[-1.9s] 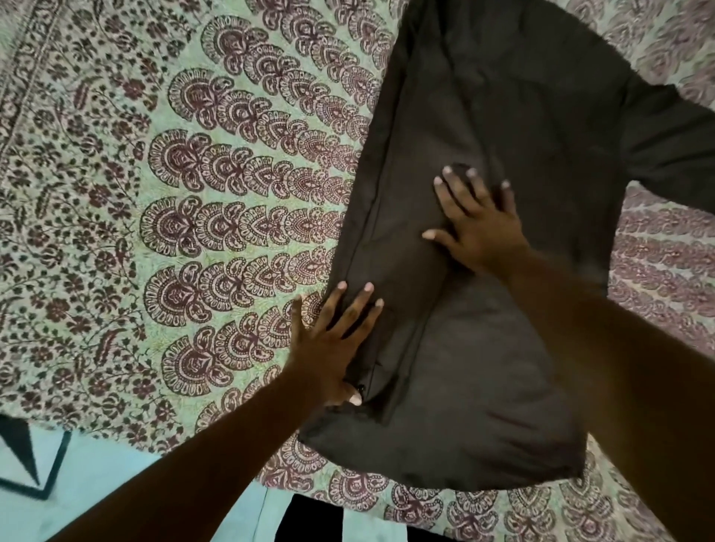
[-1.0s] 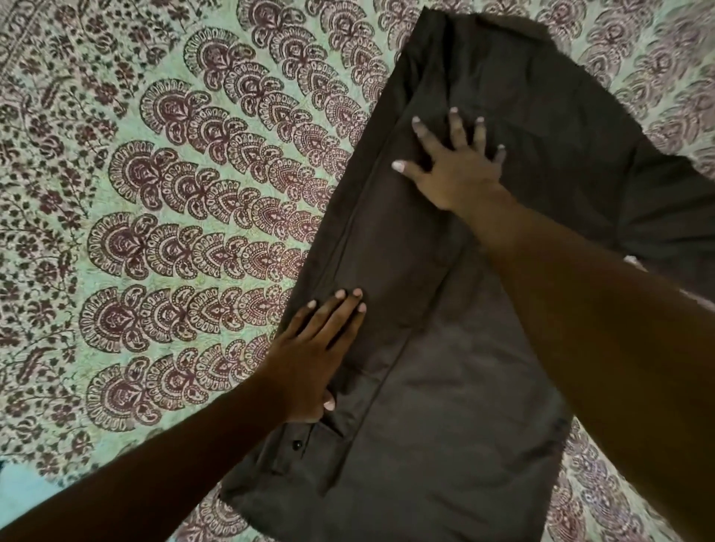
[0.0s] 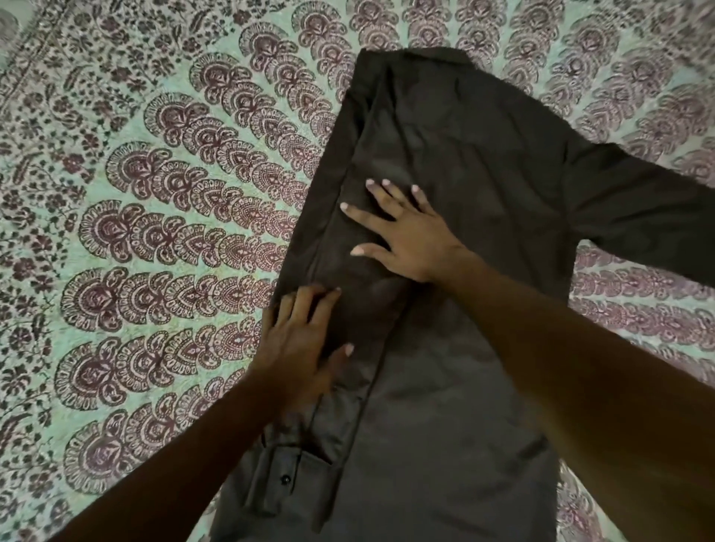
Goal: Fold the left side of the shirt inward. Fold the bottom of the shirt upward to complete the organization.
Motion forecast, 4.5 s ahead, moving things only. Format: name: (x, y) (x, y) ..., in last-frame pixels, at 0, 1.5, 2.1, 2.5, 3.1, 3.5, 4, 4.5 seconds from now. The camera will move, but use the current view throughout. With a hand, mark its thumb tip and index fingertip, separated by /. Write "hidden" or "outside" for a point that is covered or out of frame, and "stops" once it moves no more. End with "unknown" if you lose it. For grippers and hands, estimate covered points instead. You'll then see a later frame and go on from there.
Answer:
dark brown long-sleeved shirt: (430, 285) (430, 285) (430, 285) (520, 256) (411, 274) (418, 278) (423, 269) (404, 243)
left hand: (353, 351)/(336, 289) (359, 306)/(339, 257) (666, 326)/(682, 249) (683, 344)/(674, 253) (705, 212)/(695, 242) (478, 183)/(474, 179) (258, 114)/(249, 97) (285, 149)/(290, 107)
right hand: (356, 245)/(350, 201) (476, 252)/(502, 220) outside outside (689, 283)/(705, 258) (621, 211)/(654, 212) (508, 196)/(513, 191) (423, 188)/(433, 186)

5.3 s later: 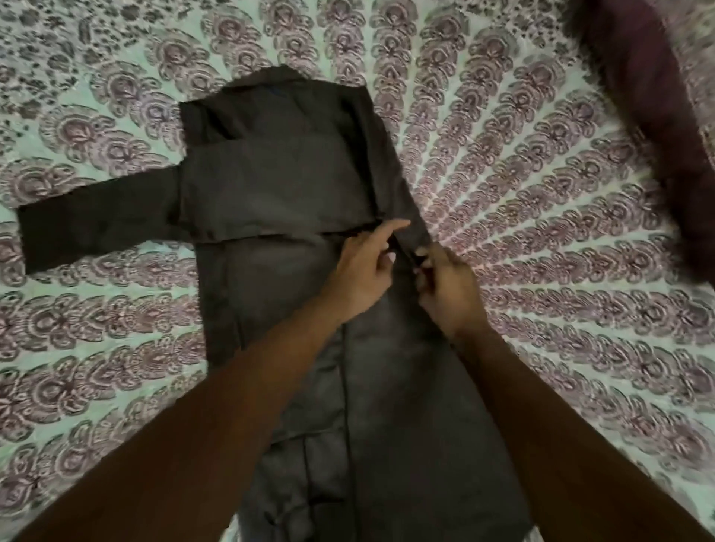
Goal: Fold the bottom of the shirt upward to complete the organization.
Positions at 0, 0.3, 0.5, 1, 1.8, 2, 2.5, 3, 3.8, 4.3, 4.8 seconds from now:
dark brown long-sleeved shirt: (330, 285) (329, 289) (327, 289) (342, 304) (334, 338) (331, 330) (328, 310) (324, 290) (318, 290) (316, 284) (316, 284)
left hand: (387, 258)/(403, 228) (401, 240)/(398, 224) (422, 276)/(412, 246) (454, 397)/(466, 386) (435, 492)/(427, 439) (439, 510)/(433, 443) (443, 511)/(423, 421) (408, 284)/(403, 257) (406, 270)/(414, 249) (414, 314)/(403, 286) (424, 374)/(404, 328)
right hand: (425, 278)/(420, 253) (437, 326)/(457, 311) (460, 385)/(474, 362) (487, 484)/(491, 459) (481, 524)/(465, 501) (473, 505)/(461, 490) (443, 363)/(424, 325) (436, 334)/(426, 300) (438, 333)/(427, 298) (439, 332)/(428, 298) (405, 251)/(390, 222)

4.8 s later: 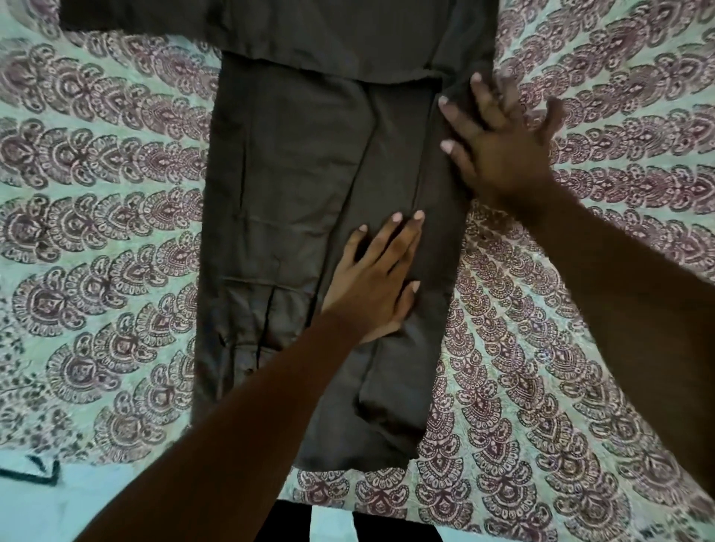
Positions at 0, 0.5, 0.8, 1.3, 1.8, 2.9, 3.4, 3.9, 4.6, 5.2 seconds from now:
dark brown long-sleeved shirt: (341, 156) (341, 156) (341, 156) (341, 156) (341, 156) (341, 156) (341, 156) (346, 144) (347, 121) (351, 130)
left hand: (412, 281)/(412, 228) (394, 335)/(399, 270) (362, 405)/(368, 321) (371, 416)/(378, 333) (378, 411)/(383, 329) (430, 232)/(443, 135) (405, 12)/outside outside (450, 130)/(439, 26) (267, 54)/(223, 16)
right hand: (450, 143)/(449, 102) (425, 284)/(431, 242) (389, 406)/(397, 359) (388, 419)/(403, 375) (427, 292)/(429, 249) (460, 109)/(469, 66) (461, 70)/(472, 30) (464, 64)/(473, 19) outside (370, 51)/(386, 24)

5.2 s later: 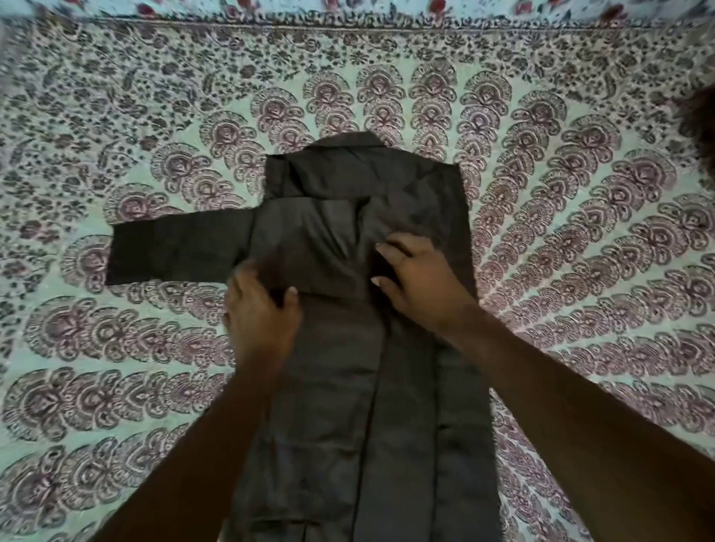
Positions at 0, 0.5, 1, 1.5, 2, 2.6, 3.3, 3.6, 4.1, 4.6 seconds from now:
dark brown long-sleeved shirt: (369, 341) (362, 344) (351, 343) (380, 412) (401, 496) (376, 437) (367, 386) (366, 358) (369, 338) (365, 326)
left hand: (291, 292)/(254, 270) (201, 270)/(171, 246) (267, 243)/(244, 228) (502, 464)/(539, 441) outside outside (398, 461)/(410, 448) (416, 326)/(401, 292) (423, 280)/(411, 281) (400, 262)/(397, 280)
right hand: (378, 283)/(386, 255) (280, 260)/(309, 274) (338, 228)/(335, 251) (582, 379)/(534, 348) outside outside (470, 421)/(478, 398) (464, 341)/(475, 308) (458, 209)/(473, 206) (454, 178)/(461, 203)

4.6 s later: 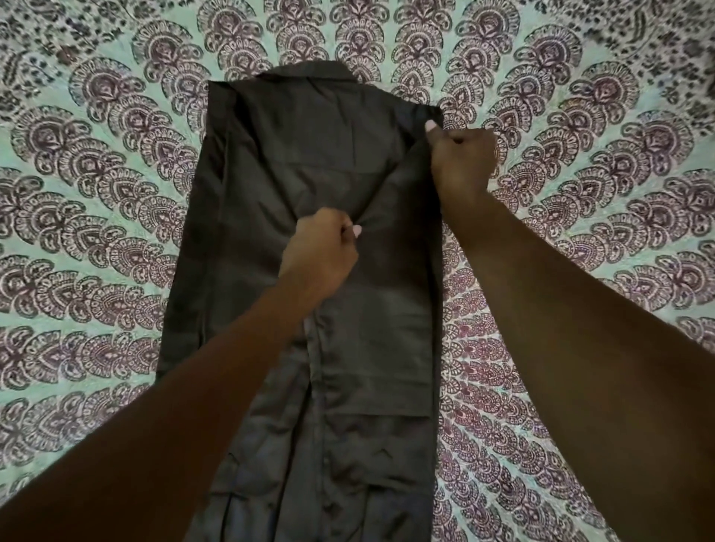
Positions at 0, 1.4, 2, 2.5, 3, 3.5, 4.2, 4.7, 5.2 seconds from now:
dark brown long-sleeved shirt: (311, 296) (308, 313) (310, 316) (305, 353) (303, 370) (305, 362) (308, 353) (306, 367) (307, 353)
left hand: (355, 225)/(349, 247) (343, 295)/(327, 245) outside/(330, 531) outside outside outside outside outside/(296, 534) (345, 336)/(317, 300)
right hand: (428, 127)/(432, 158) (412, 339)/(455, 297) (385, 517)/(426, 476) outside outside outside outside outside (384, 403)/(404, 384)

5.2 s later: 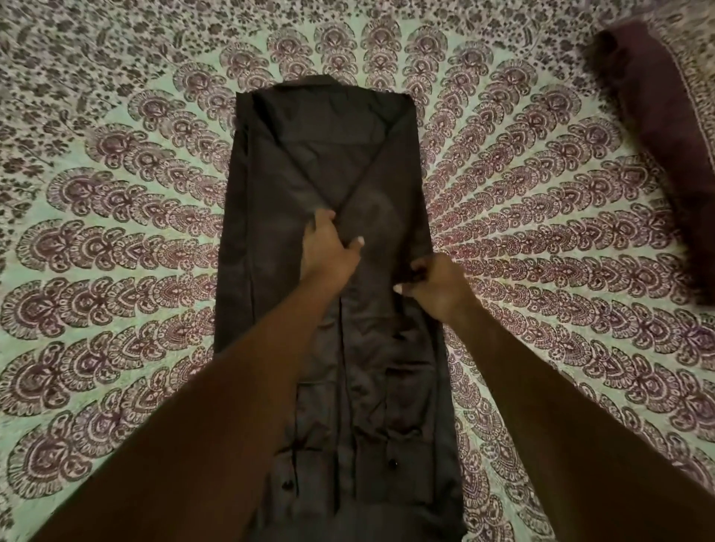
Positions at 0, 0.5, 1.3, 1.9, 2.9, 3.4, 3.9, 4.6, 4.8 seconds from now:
dark brown long-sleeved shirt: (330, 279) (329, 260) (322, 247) (326, 246) (326, 246) (326, 246) (330, 250) (328, 241) (325, 242)
left hand: (361, 240)/(336, 221) (359, 193)/(342, 187) (342, 184)/(334, 196) (353, 212)/(346, 197) (354, 395)/(351, 344) (323, 490)/(324, 449) (209, 529)/(265, 461) (252, 311)/(252, 315) (243, 301)/(243, 313)
right hand: (397, 290)/(409, 279) (393, 161)/(413, 162) (385, 104)/(400, 100) (380, 174)/(378, 171) (401, 432)/(386, 397) (418, 484)/(427, 447) (478, 511)/(419, 483) (405, 271)/(415, 276) (412, 267)/(422, 273)

